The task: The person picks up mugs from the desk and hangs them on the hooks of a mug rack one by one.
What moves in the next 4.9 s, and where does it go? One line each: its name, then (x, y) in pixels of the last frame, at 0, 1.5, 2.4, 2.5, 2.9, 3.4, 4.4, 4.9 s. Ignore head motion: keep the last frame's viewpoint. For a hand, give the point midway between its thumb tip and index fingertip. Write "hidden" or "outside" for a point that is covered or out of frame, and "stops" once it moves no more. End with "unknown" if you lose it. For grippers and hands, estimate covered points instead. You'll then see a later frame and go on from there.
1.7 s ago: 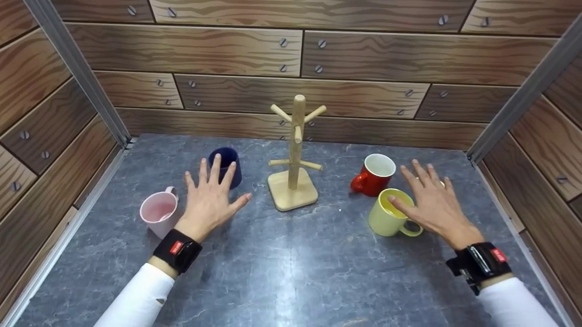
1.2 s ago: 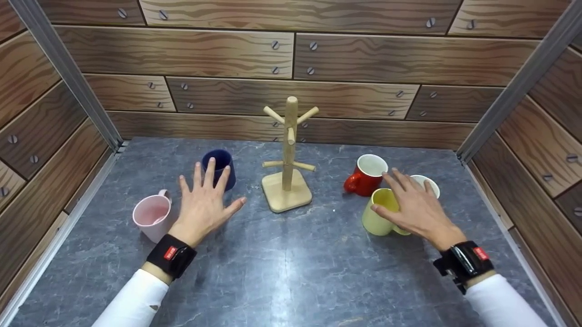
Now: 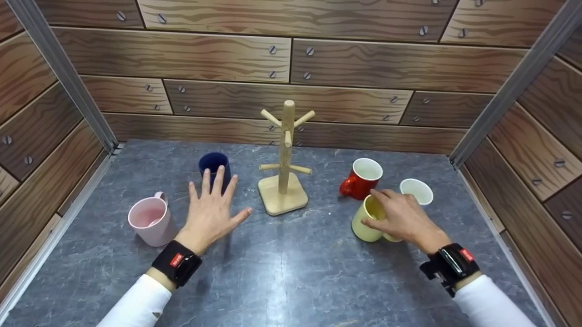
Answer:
yellow mug: (369, 221) (316, 219) (294, 206) (290, 205) (282, 198) (274, 185) (268, 165) (267, 162)
left hand: (255, 196) (329, 213) (303, 202) (299, 201) (289, 195) (277, 182) (270, 160) (270, 158)
right hand: (372, 209) (317, 207) (333, 205) (333, 206) (329, 201) (320, 184) (312, 155) (311, 153)

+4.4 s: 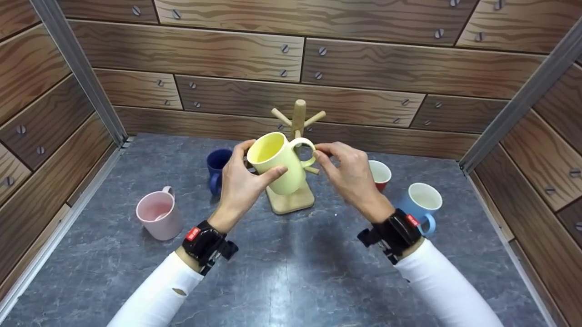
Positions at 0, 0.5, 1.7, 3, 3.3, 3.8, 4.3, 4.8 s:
wooden mug rack: (298, 127) (298, 127) (298, 127) (298, 127) (298, 124) (303, 130) (307, 128) (310, 152)
left hand: (279, 159) (279, 157) (279, 154) (260, 166) (260, 174) (260, 184) (270, 186) (273, 187)
right hand: (322, 156) (320, 154) (319, 151) (327, 173) (325, 177) (328, 184) (328, 186) (321, 198)

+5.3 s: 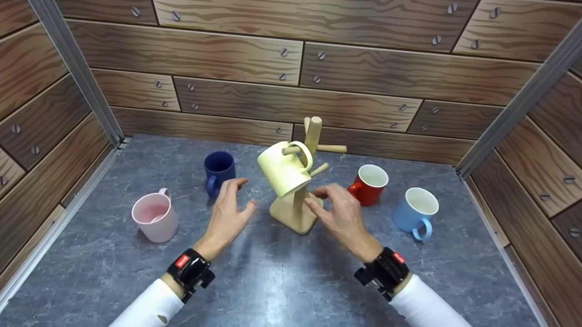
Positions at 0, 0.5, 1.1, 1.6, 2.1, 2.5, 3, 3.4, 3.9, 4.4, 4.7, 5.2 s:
pink mug: (156, 216) (156, 216) (156, 216) (156, 216) (166, 213) (169, 220) (206, 221) (234, 229) (263, 237) (285, 242) (289, 241) (295, 234)
left hand: (259, 194) (216, 196) (180, 204) (176, 207) (174, 208) (175, 209) (213, 213) (240, 221) (270, 230) (290, 236) (295, 236) (298, 228)
right hand: (319, 201) (344, 194) (361, 202) (360, 204) (362, 204) (360, 202) (357, 203) (351, 205) (334, 217) (320, 222) (319, 225) (325, 218)

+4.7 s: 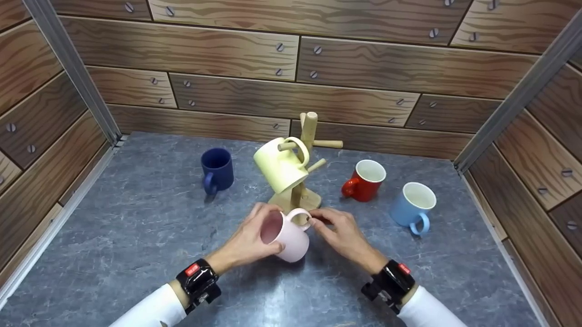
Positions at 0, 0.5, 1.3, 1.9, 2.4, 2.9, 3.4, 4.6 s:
pink mug: (286, 236) (292, 230) (292, 220) (291, 216) (291, 211) (289, 210) (288, 204) (288, 204)
left hand: (292, 231) (296, 224) (293, 213) (294, 212) (293, 208) (291, 207) (265, 194) (294, 154)
right hand: (317, 221) (323, 213) (324, 205) (324, 201) (322, 198) (321, 196) (337, 183) (348, 150)

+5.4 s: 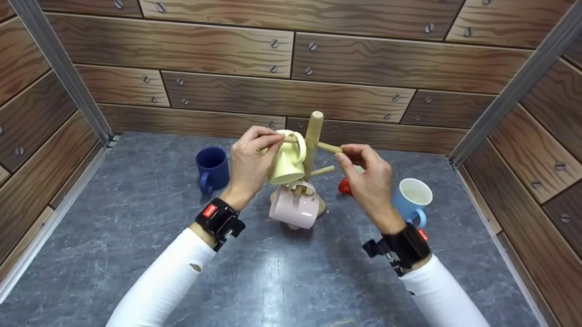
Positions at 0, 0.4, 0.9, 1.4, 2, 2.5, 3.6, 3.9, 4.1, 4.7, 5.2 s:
left hand: (291, 143) (292, 140) (295, 136) (294, 134) (272, 147) (256, 168) (237, 193) (239, 198) stops
right hand: (347, 156) (343, 163) (333, 173) (328, 175) (362, 173) (357, 175) (353, 177) (356, 176) (357, 176) (364, 177) (371, 183)

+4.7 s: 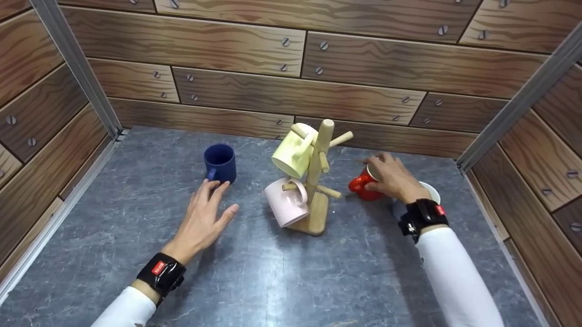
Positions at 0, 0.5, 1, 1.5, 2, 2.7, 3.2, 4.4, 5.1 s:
red mug with white interior: (366, 183) (375, 189) (378, 205) (384, 214) (380, 213) (366, 211) (357, 204) (348, 188) (342, 183)
right hand: (371, 179) (379, 185) (383, 198) (386, 201) (377, 199) (359, 198) (353, 192) (350, 177) (347, 174)

